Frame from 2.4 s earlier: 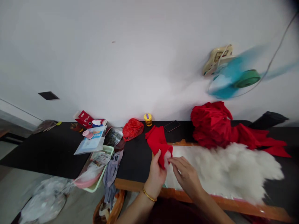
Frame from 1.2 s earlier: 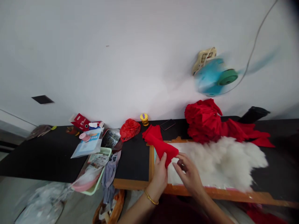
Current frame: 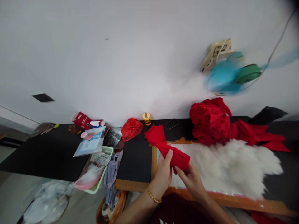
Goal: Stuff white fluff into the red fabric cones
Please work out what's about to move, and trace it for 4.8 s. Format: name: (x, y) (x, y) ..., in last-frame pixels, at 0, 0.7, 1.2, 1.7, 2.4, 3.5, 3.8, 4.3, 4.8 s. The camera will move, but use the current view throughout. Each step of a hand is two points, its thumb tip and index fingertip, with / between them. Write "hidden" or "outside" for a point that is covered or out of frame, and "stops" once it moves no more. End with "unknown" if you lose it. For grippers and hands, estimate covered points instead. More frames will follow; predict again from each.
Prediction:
red fabric cone: (176, 157) (180, 156) (172, 153) (172, 157) (169, 155) (171, 156) (177, 158) stops
left hand: (171, 150)/(169, 144) (179, 157)/(178, 153) (170, 148)/(168, 146) (169, 153)/(167, 145) (165, 148)/(165, 143) (165, 148)/(171, 148) (170, 155)/(174, 147) (169, 152)/(169, 150) (170, 150)/(170, 149)
right hand: (175, 166)/(174, 159) (179, 164)/(177, 165) (172, 161)/(169, 155) (180, 157)/(173, 153) (179, 160)/(174, 151) (178, 166)/(171, 164) (180, 166)/(183, 170) (178, 161)/(180, 167) (178, 161)/(178, 166)

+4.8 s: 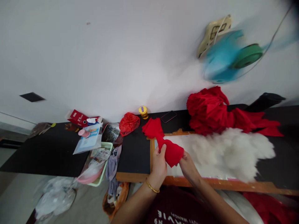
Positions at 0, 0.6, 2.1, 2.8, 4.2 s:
left hand: (165, 144)/(165, 142) (163, 144)/(165, 141) (163, 141)/(167, 142) (180, 152)/(177, 148) (173, 152)/(168, 145)
right hand: (174, 154)/(174, 158) (173, 150)/(171, 151) (181, 152)/(178, 148) (172, 161)/(170, 161) (167, 163)/(162, 154)

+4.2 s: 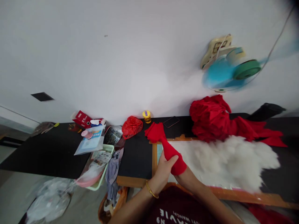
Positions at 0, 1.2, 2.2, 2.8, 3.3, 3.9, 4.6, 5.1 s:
red fabric cone: (174, 157) (175, 162) (173, 153) (172, 155) (166, 153) (166, 152) (164, 154) (164, 154)
left hand: (178, 155)/(173, 148) (179, 154)/(178, 156) (170, 146)/(169, 145) (166, 149)/(170, 149) (161, 147)/(167, 147) (161, 148)/(166, 146) unknown
right hand: (171, 166)/(166, 157) (176, 171)/(168, 160) (178, 159)/(174, 159) (176, 161)/(172, 154) (180, 167)/(172, 162) (187, 158)/(180, 155) (202, 160)/(199, 151) (203, 160)/(201, 161)

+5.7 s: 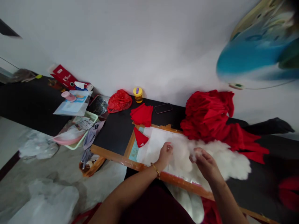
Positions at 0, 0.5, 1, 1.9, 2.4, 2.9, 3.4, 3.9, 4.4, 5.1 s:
red fabric cone: (141, 138) (141, 138) (140, 136) (142, 142) (146, 139) (145, 144) (143, 143) (143, 144) (139, 146) (140, 150)
small tuft of white fluff: (193, 156) (156, 152) (154, 152) hidden hidden hidden hidden hidden hidden hidden
left hand: (173, 147)/(174, 145) (152, 150)/(152, 150) (141, 140)/(143, 137) (142, 137)/(145, 138) (143, 143)/(145, 139) (140, 145)/(143, 144) (137, 145)/(142, 143) (135, 146)/(139, 142) (138, 148)/(139, 139) (139, 147)/(140, 144)
right hand: (197, 153)/(194, 156) (157, 152)/(156, 151) (154, 151)/(154, 151) (147, 145)/(144, 140) (150, 144)/(148, 141) (151, 145)/(148, 148) (149, 148)/(145, 142) (152, 151)/(150, 147) (143, 149)/(139, 147) (145, 146)/(144, 147)

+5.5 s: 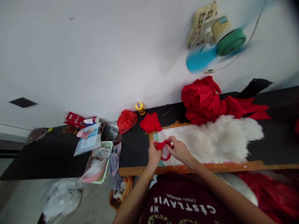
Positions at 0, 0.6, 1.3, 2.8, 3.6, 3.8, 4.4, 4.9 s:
red fabric cone: (164, 149) (167, 150) (167, 151) (166, 144) (170, 144) (172, 140) (165, 139) (170, 144)
left hand: (161, 149)/(158, 143) (164, 149)/(164, 143) (163, 150)/(165, 147) (163, 147)/(158, 139) (168, 149)/(163, 139) (159, 142)/(159, 139) (166, 139)/(165, 134) (174, 145)/(169, 137)
right hand: (168, 146)/(167, 142) (168, 145)/(166, 142) (171, 147)/(165, 145) (173, 146)/(171, 141) (173, 144)/(171, 138) (177, 142)/(175, 138) (172, 152)/(168, 149) (169, 150)/(164, 148)

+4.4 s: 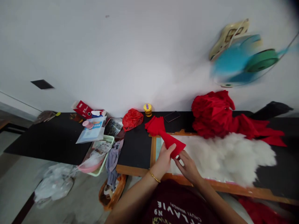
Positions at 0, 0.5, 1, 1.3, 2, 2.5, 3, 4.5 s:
red fabric cone: (173, 144) (177, 150) (166, 145) (170, 149) (173, 155) (170, 154) (176, 161) (178, 157)
left hand: (175, 144)/(173, 140) (183, 152)/(177, 143) (167, 143)/(166, 139) (167, 141)/(170, 142) (173, 150)/(173, 149) (173, 152)/(171, 149) (181, 167)/(174, 152) unknown
right hand: (177, 159)/(173, 155) (176, 156)/(170, 153) (180, 161)/(175, 155) (184, 157)/(185, 149) (187, 157)/(182, 151) (184, 151)/(178, 153) (184, 156)/(178, 156) (176, 154)/(174, 159)

